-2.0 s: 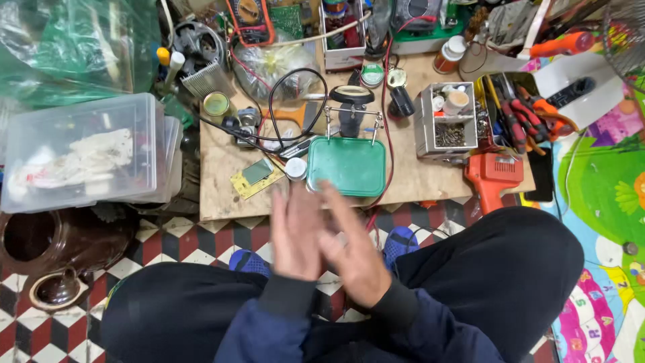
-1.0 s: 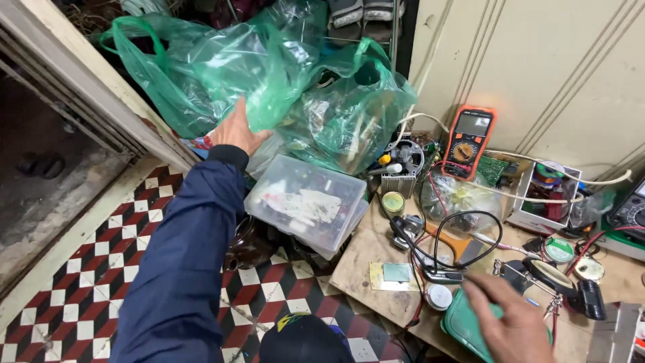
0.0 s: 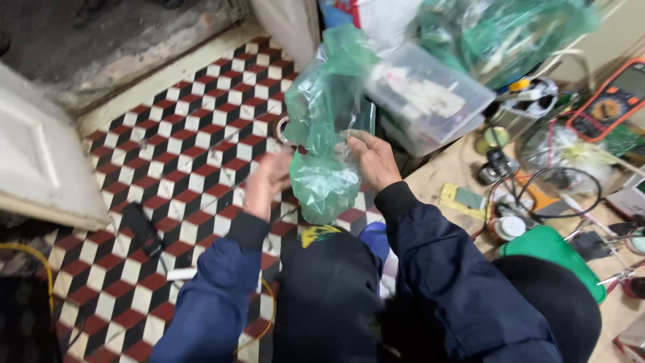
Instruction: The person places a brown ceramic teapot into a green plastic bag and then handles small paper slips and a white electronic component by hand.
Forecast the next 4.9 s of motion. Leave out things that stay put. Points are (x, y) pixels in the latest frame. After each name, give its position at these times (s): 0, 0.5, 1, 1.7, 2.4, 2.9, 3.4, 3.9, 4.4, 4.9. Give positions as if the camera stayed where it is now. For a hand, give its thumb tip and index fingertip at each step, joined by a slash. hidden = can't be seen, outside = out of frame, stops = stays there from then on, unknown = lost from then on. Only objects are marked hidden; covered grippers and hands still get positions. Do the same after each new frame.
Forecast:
green plastic bag: (324, 126) (283, 183) (258, 187) (178, 215) (180, 179) (203, 163) (231, 179) (246, 186) (299, 221) (321, 228)
brown ceramic teapot lid: (285, 129) (285, 129) (285, 129) (276, 136) (275, 171) (244, 150) (255, 153) (259, 149) (301, 150) (368, 188)
left hand: (274, 155)/(287, 153) (209, 189)/(209, 182) (231, 179)/(231, 179) (247, 269)/(260, 249) (213, 218)/(220, 205) (238, 142)/(240, 164) (242, 141)/(242, 173) (234, 133)/(254, 145) (270, 172)/(272, 182) (329, 153)/(317, 163)
right hand: (346, 138)/(343, 130) (368, 180)/(363, 170) (312, 189)/(302, 179) (285, 151)/(284, 131) (290, 170)/(300, 158) (273, 159)/(279, 146) (296, 140)/(286, 133) (279, 166)/(291, 166) (317, 167)/(324, 155) (385, 204)/(391, 200)

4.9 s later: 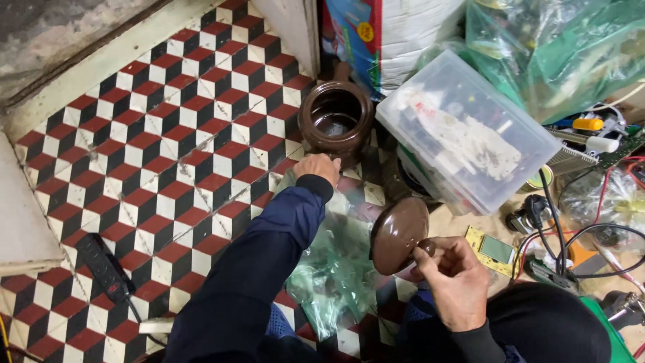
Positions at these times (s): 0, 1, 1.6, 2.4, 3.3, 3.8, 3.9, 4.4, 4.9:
green plastic bag: (333, 267) (307, 272) (294, 280) (135, 234) (188, 282) (190, 271) (202, 262) (235, 240) (262, 216)
brown ceramic teapot: (336, 119) (317, 193) (317, 202) (317, 202) (335, 197) (336, 220) (339, 220) (343, 232) (361, 241)
brown ceramic teapot lid: (400, 236) (396, 247) (387, 252) (317, 189) (335, 187) (337, 214) (340, 214) (347, 215) (366, 231)
left hand: (337, 160)/(321, 170) (275, 225)/(274, 212) (221, 234)/(236, 201) (63, 230)/(81, 244) (67, 233)/(97, 239) (69, 227)/(88, 227) (111, 216)/(93, 213) (177, 209)/(172, 197) (242, 154)/(247, 142)
right hand: (419, 256)/(427, 251) (409, 264)/(416, 262) (403, 263)/(408, 249) (316, 179)/(330, 172) (376, 198)/(371, 171) (350, 268)/(357, 267) (351, 270)/(355, 270) (345, 277)/(350, 279) (390, 317)/(383, 309)

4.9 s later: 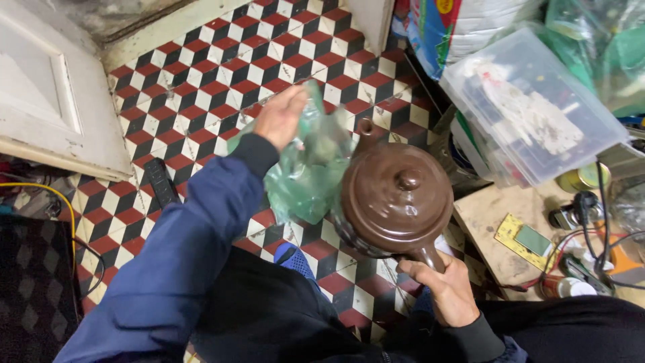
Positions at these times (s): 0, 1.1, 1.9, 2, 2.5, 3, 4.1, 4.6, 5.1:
green plastic bag: (307, 161) (291, 120) (298, 176) (294, 177) (302, 223) (306, 205) (331, 103) (332, 100) (374, 120)
brown ceramic teapot: (393, 202) (389, 177) (351, 173) (342, 176) (346, 194) (356, 198) (346, 207) (371, 197) (351, 174)
brown ceramic teapot lid: (401, 190) (398, 163) (357, 155) (347, 162) (348, 182) (358, 187) (344, 195) (378, 182) (354, 158)
left hand: (303, 96)/(308, 90) (321, 168)/(271, 132) (347, 228)/(355, 222) (355, 237)/(363, 233) (280, 231)/(269, 190) (280, 157)/(281, 152) (345, 127)/(343, 132) (349, 189)/(369, 162) (387, 254)/(393, 217)
right hand: (409, 269)/(404, 263) (400, 258)/(394, 247) (347, 227)/(359, 230) (342, 231)/(355, 236) (348, 243)/(364, 252) (372, 256)/(371, 255) (360, 262)/(358, 258) (362, 250)/(375, 260) (372, 252)/(380, 254)

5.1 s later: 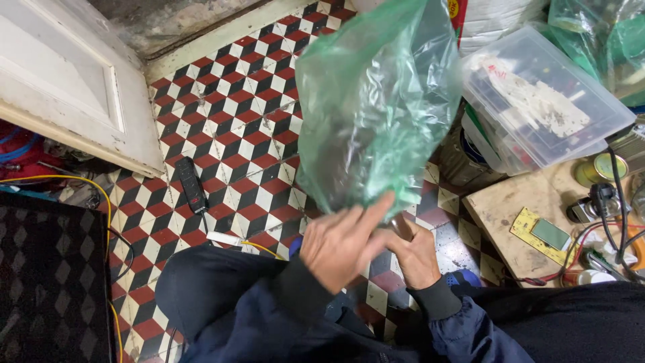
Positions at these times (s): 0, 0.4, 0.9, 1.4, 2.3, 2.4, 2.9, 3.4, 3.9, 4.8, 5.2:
green plastic bag: (375, 106) (395, 102) (393, 98) (390, 105) (370, 121) (363, 131) (371, 159) (337, 146) (335, 158) (338, 173) (341, 178)
brown ceramic teapot: (358, 166) (366, 164) (362, 157) (340, 160) (346, 164) (344, 155) (357, 162) (346, 155) (345, 166) (349, 178) (351, 177)
brown ceramic teapot lid: (361, 151) (369, 149) (361, 136) (340, 132) (338, 137) (339, 135) (353, 146) (341, 140) (340, 152) (345, 167) (347, 166)
left hand: (387, 227)/(392, 192) (305, 183)/(281, 149) (321, 183)/(325, 179) (311, 183)/(317, 182) (319, 229)/(315, 222) (347, 243)/(350, 246) (369, 281)/(373, 274) (308, 183)/(318, 171) (310, 195)/(323, 192) (313, 221)/(330, 221) (323, 222)/(339, 230)
right hand: (376, 237)/(384, 239) (382, 232)/(391, 228) (394, 220)/(387, 211) (380, 227)/(368, 222) (362, 209)/(363, 212) (359, 206)/(360, 210) (360, 199)/(367, 205) (364, 195)/(365, 191) (362, 201)/(363, 196) (363, 215)/(369, 226) (368, 204)/(385, 224)

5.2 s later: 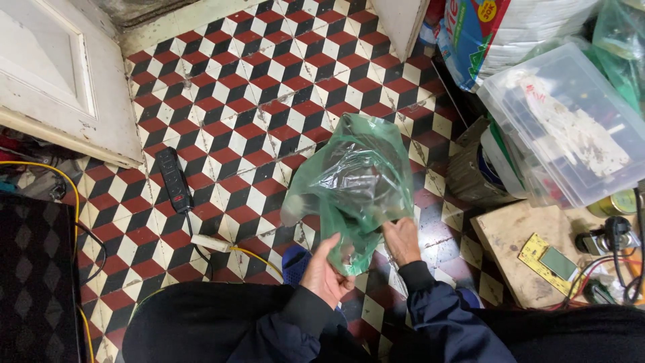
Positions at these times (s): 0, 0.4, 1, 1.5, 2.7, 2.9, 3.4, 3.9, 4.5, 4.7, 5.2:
green plastic bag: (355, 187) (360, 168) (377, 150) (379, 170) (381, 161) (384, 176) (359, 183) (358, 180) (361, 186) (367, 188) (378, 198)
brown ceramic teapot: (363, 184) (349, 195) (349, 195) (349, 195) (349, 195) (355, 192) (353, 191) (351, 191) (361, 192) (368, 184) (372, 187)
brown ceramic teapot lid: (363, 174) (346, 193) (346, 193) (346, 193) (346, 193) (353, 187) (350, 185) (350, 183) (360, 176) (365, 173) (371, 177)
left hand: (335, 237)/(349, 243) (326, 219)/(316, 222) (315, 196)/(319, 191) (291, 187)/(301, 184) (311, 215)/(321, 223) (306, 211)/(317, 220) (300, 205)/(312, 200) (304, 206)/(313, 203) (357, 275)/(365, 275) (376, 286)/(384, 284) (405, 307)/(400, 315)
right hand: (379, 213)/(396, 236) (383, 176)/(408, 150) (413, 114)/(413, 107) (410, 117)/(402, 118) (350, 214)/(351, 219) (344, 221)/(355, 233) (352, 234)/(359, 243) (354, 228)/(376, 236) (361, 207)/(373, 208) (362, 209)/(374, 209) (396, 244)/(407, 238)

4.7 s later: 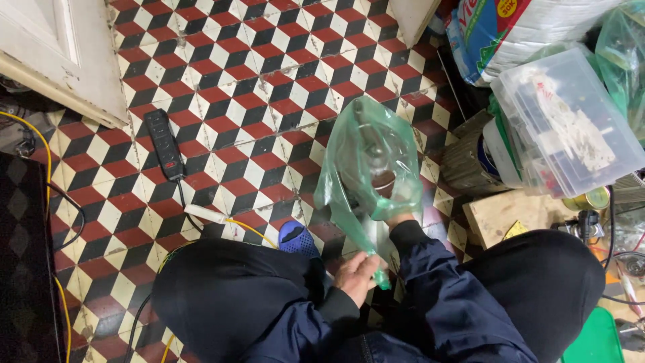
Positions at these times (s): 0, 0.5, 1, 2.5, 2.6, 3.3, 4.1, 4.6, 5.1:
green plastic bag: (368, 166) (376, 177) (379, 185) (375, 177) (378, 174) (393, 171) stops
brown ceramic teapot: (373, 161) (374, 165) (378, 176) (372, 162) (376, 157) (391, 156) (391, 156) hidden hidden
brown ceramic teapot lid: (375, 149) (378, 154) (380, 165) (381, 152) (385, 149) (390, 146) (390, 146) hidden hidden
left hand: (372, 261)/(379, 259) (396, 281)/(391, 288) (335, 139)/(325, 141) (328, 148)/(324, 150) (326, 148)/(321, 147) (439, 238)/(436, 194) (454, 214)/(448, 163) (556, 177)/(565, 166) outside
right hand: (364, 185)/(374, 186) (394, 221)/(402, 217) (383, 225)/(390, 216) (384, 212)/(397, 197) (394, 218)/(408, 204) outside (506, 190)/(495, 157) outside outside

